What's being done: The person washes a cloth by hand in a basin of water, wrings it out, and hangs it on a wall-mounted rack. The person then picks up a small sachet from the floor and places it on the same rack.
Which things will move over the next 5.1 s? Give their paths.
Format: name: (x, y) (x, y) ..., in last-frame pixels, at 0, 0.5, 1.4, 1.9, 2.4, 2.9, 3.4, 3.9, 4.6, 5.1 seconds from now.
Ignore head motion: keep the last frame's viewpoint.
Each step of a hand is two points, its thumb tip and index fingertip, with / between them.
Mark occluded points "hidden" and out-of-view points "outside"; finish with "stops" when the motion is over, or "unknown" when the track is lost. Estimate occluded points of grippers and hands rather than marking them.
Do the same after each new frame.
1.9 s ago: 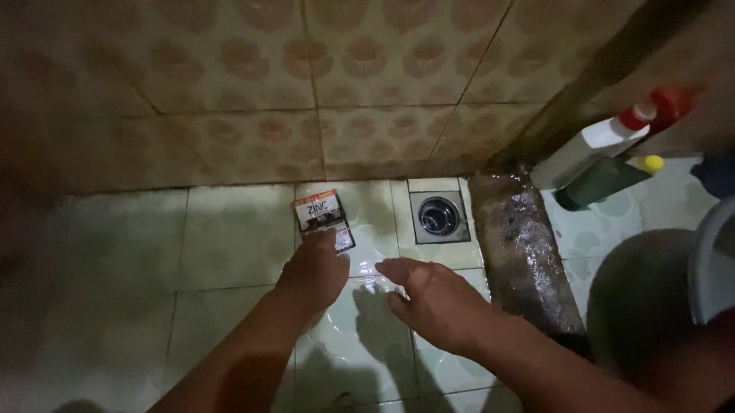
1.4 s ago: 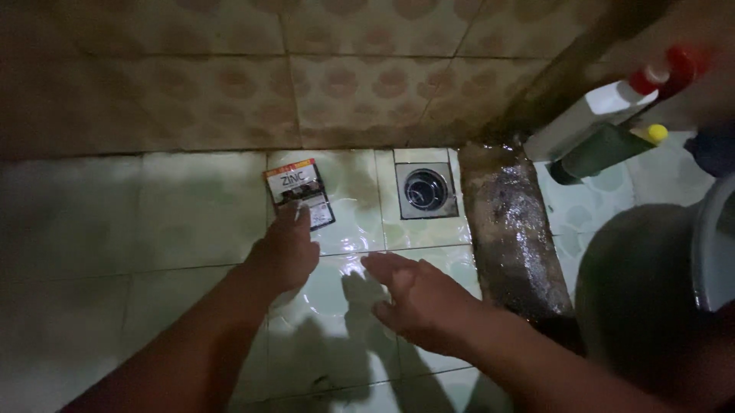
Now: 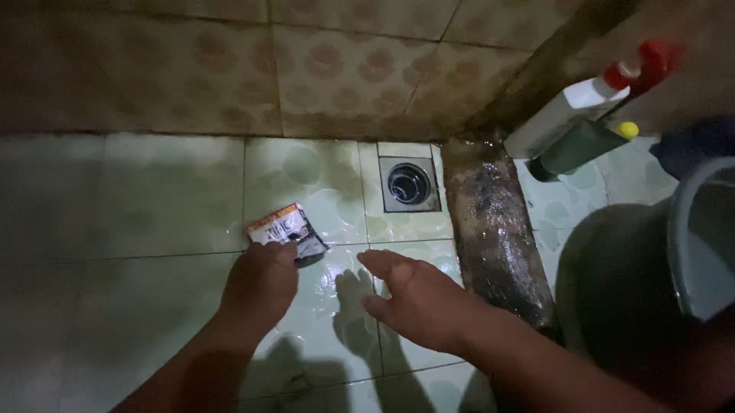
short strip of black ZINC shampoo sachets: (287, 233) (327, 234) (391, 65) outside hidden hidden hidden hidden hidden hidden
left hand: (286, 263)/(284, 265) (292, 237)/(299, 232) (356, 75)/(334, 61) (311, 14)/outside unknown
right hand: (364, 305)/(365, 255) (368, 279)/(370, 226) (434, 74)/(412, 85) (493, 23)/(433, 23) unknown

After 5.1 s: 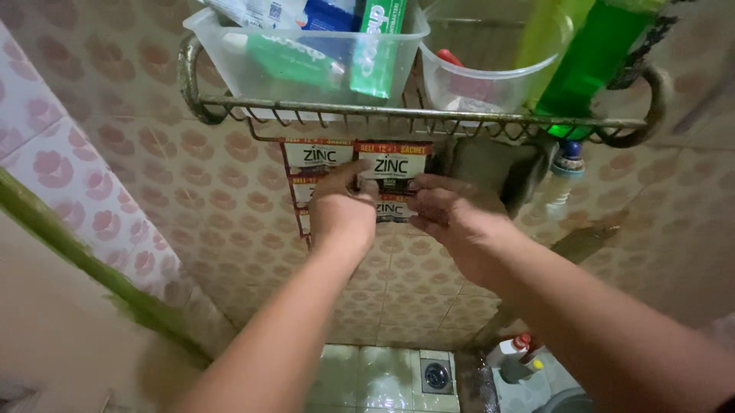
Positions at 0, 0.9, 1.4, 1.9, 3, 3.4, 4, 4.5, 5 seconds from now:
short strip of black ZINC shampoo sachets: (392, 181) (408, 169) (414, 148) stops
left hand: (362, 189)/(364, 165) (384, 187)/(381, 129) (377, 196)/(370, 155) (414, 209)/(400, 251) (568, 199)/(562, 232) (701, 237)/(600, 295) (612, 246)/(631, 270) (710, 332)/(660, 266) (648, 354)/(614, 303)
right hand: (426, 193)/(418, 183) (442, 185)/(432, 166) (464, 185)/(454, 171) (515, 190)/(515, 236) (691, 212)/(652, 242) outside outside outside (675, 372)/(672, 344)

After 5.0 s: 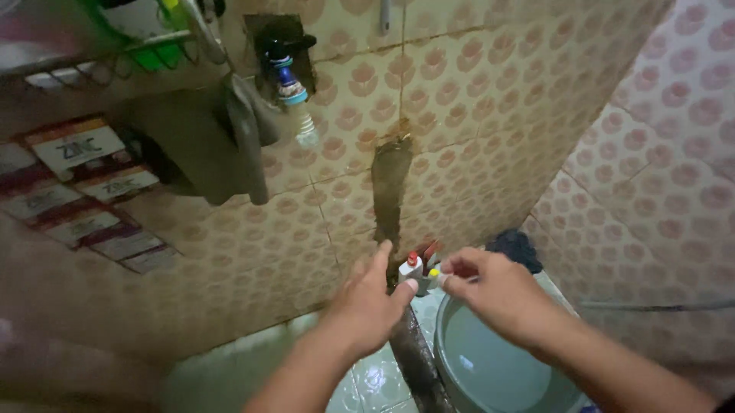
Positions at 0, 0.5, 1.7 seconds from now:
left hand: (409, 280)/(385, 240) (320, 261)/(334, 268) (203, 334)/(229, 323)
right hand: (437, 286)/(444, 258) (453, 271)/(443, 276) (580, 324)/(567, 339)

